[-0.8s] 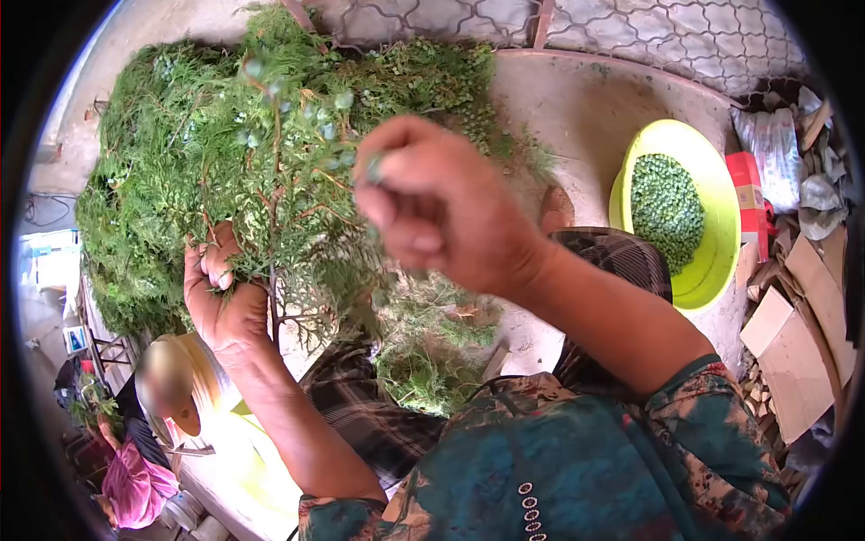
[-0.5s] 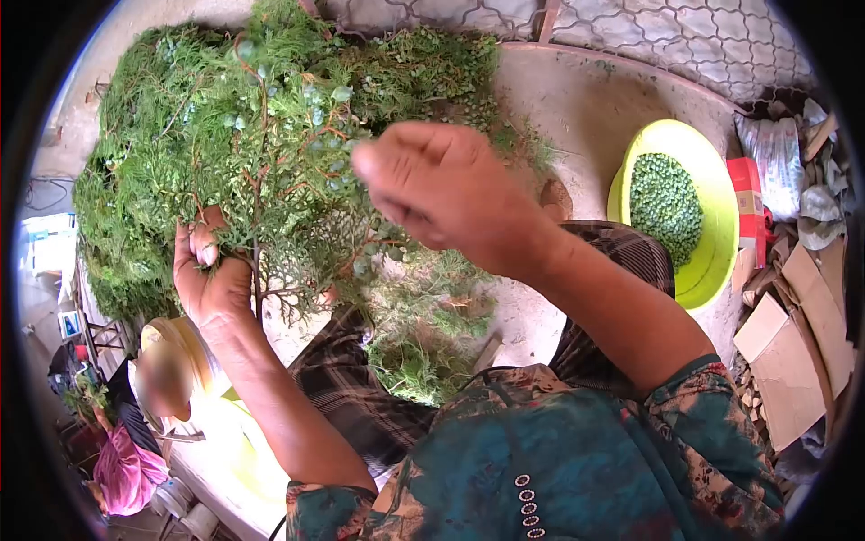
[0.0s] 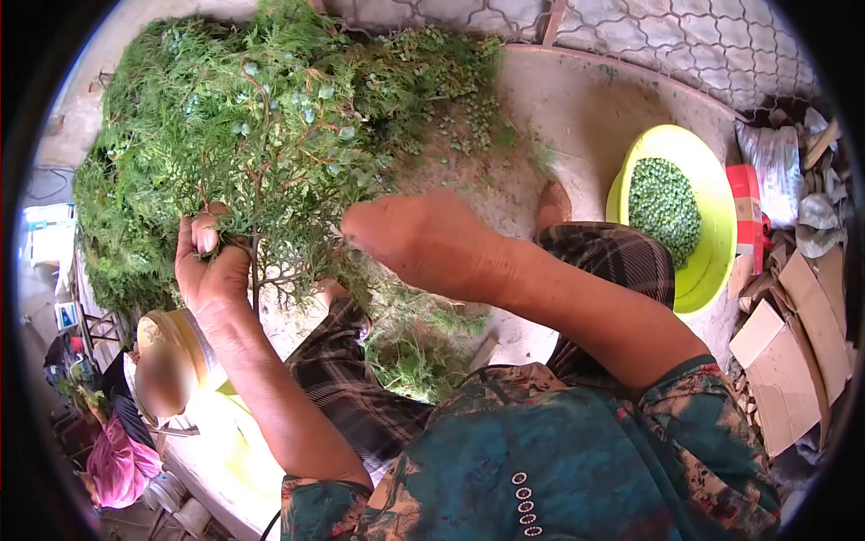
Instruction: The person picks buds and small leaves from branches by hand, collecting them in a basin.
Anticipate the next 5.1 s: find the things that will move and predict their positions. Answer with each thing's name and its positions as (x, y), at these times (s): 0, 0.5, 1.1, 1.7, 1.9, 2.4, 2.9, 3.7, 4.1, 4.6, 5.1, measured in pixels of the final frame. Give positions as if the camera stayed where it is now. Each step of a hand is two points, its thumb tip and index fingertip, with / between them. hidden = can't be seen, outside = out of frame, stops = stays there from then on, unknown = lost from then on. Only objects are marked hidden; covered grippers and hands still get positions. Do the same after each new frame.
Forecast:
cypress branch with green buds: (264, 196) (265, 211) (365, 210) (353, 179) (350, 180) (348, 172) (323, 169) (301, 181) (314, 202) (362, 221) (337, 238)
left hand: (185, 213)/(189, 243) (188, 213)/(196, 236) (339, 209)/(326, 173) (376, 223)/(368, 200) (370, 220)/(361, 208) (342, 211)/(332, 212) (339, 199)/(331, 195) (320, 201)/(327, 183) (305, 212)/(306, 196) (343, 230)/(346, 208) (317, 240)/(315, 208)
right hand: (363, 259)/(366, 235) (361, 242)/(335, 227) (373, 277)/(374, 263) (372, 180)/(381, 176) (361, 184)/(376, 185) (414, 94)/(419, 103) (358, 161)/(356, 151) (328, 140)/(332, 144) (435, 52)/(424, 56) (340, 142)/(346, 149) (476, 12)/(452, 47)

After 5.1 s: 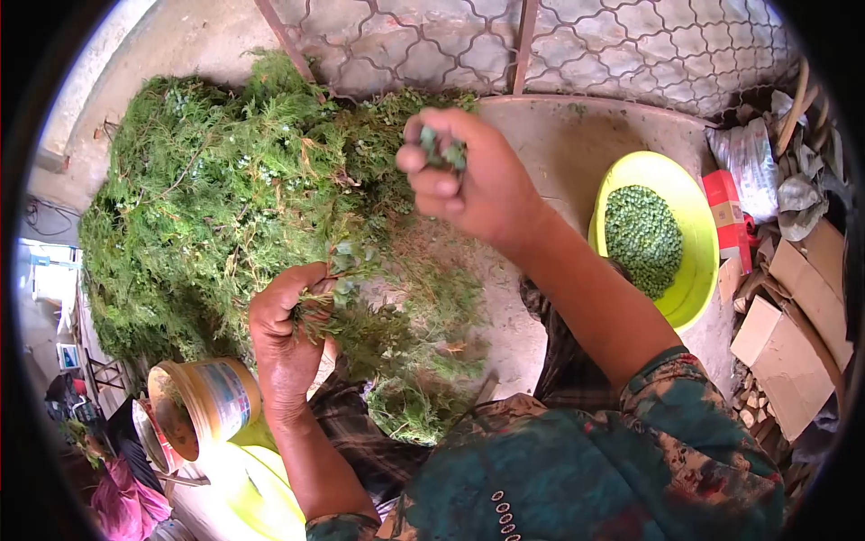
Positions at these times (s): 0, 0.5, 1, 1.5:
cypress branch with green buds: (345, 295) (353, 287) (358, 290) (335, 264)
left hand: (328, 297)/(326, 272) (336, 295)/(338, 271) (346, 299)/(337, 280) (344, 273)/(345, 264)
right hand: (436, 103)/(420, 138) (375, 203)/(394, 236) (378, 253)/(350, 257) (686, 190)/(693, 173)

